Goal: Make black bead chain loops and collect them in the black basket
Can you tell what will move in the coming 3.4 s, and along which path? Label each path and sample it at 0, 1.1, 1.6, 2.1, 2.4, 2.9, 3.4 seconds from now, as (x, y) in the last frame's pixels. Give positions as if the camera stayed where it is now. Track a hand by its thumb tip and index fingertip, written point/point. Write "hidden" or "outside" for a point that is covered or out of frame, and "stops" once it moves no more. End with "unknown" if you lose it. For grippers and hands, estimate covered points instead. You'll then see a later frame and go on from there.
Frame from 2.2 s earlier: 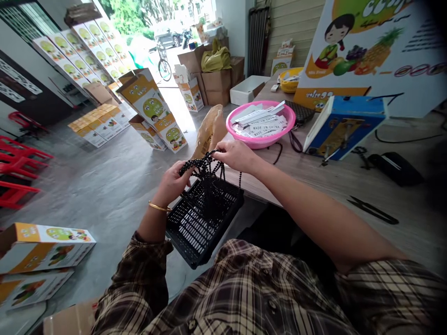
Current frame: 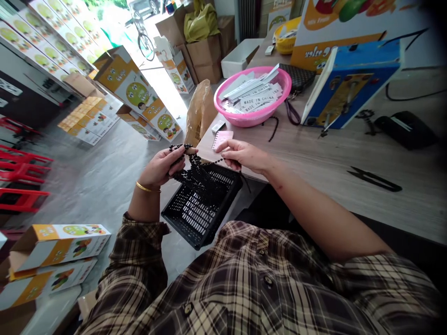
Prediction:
long black bead chain: (196, 171) (198, 169) (205, 162) (193, 175) (189, 168) (189, 168) (177, 152)
left hand: (184, 147)/(196, 155) (192, 153)/(199, 157) (193, 158)/(196, 165) (178, 149)/(180, 155) (167, 142)/(169, 147) (163, 138)/(169, 133) (153, 142)/(132, 98)
right hand: (221, 156)/(217, 155) (224, 105)/(228, 123) unknown

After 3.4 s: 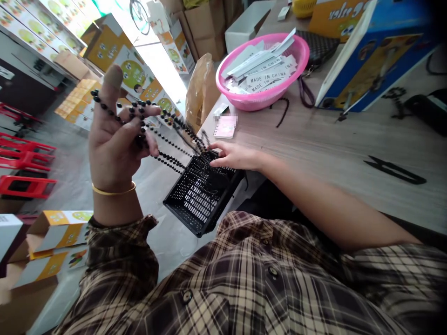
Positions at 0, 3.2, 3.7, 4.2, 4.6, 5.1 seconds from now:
long black bead chain: (173, 140) (228, 172) (230, 172) (234, 170) (298, 173) (383, 196)
left hand: (142, 127)/(111, 71) (202, 159)/(207, 168) unknown

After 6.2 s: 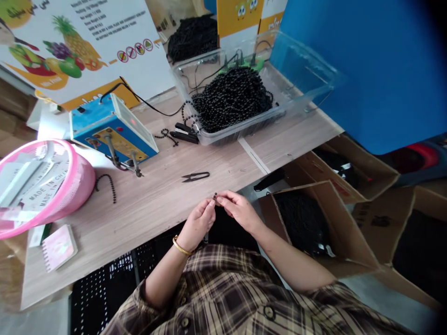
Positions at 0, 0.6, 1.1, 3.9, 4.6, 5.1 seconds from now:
long black bead chain: (214, 198) (238, 199) (238, 194) (84, 266) (126, 183) (125, 230)
left hand: (216, 200)/(217, 208) (233, 205)/(234, 216) (220, 209)/(216, 216) (32, 288)/(58, 269) (129, 181)/(131, 177) (125, 176)/(129, 173)
right hand: (219, 198)/(216, 198) (252, 188)/(250, 192) (268, 174)/(264, 181) (152, 195)/(168, 198) (147, 171)/(153, 175) (150, 164)/(153, 169)

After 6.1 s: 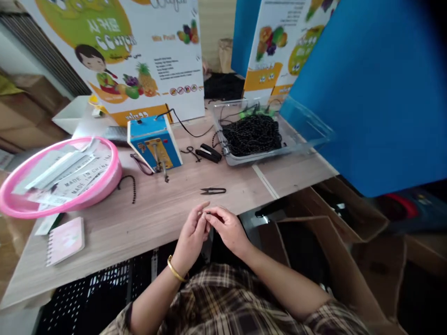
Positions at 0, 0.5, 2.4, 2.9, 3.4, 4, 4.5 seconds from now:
long black bead chain: (205, 214) (252, 218) (104, 275) (118, 262) (156, 227) (157, 179) (134, 229)
black bead chain loop: hidden hidden hidden hidden hidden (195, 210) (196, 198)
left hand: (208, 213)/(208, 203) (234, 230)/(234, 231) outside outside/(8, 307) (125, 228)/(131, 223) (160, 181)/(162, 178) (151, 178)/(153, 176)
right hand: (206, 217)/(202, 217) (276, 201)/(268, 207) unknown

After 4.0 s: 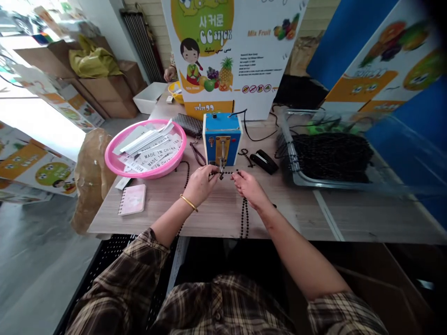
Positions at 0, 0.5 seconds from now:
long black bead chain: (215, 173) (186, 212)
black bead chain loop: (244, 216) (258, 208)
left hand: (218, 175)/(220, 173) (210, 170)/(211, 169)
right hand: (231, 173)/(233, 179) (253, 156)/(250, 165)

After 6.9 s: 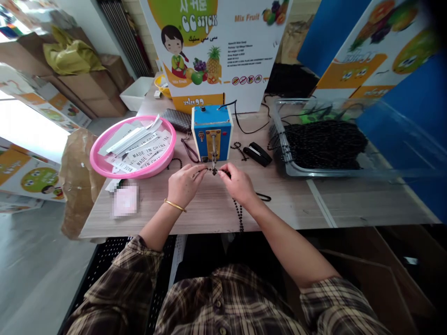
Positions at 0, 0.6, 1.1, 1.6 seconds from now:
long black bead chain: (210, 170) (205, 167) (190, 184) (188, 236)
black bead chain loop: (239, 212) (237, 211) (377, 115) hidden
left hand: (205, 172)/(205, 168) (204, 168)/(204, 166) (192, 186)/(192, 184) (185, 227)/(194, 228)

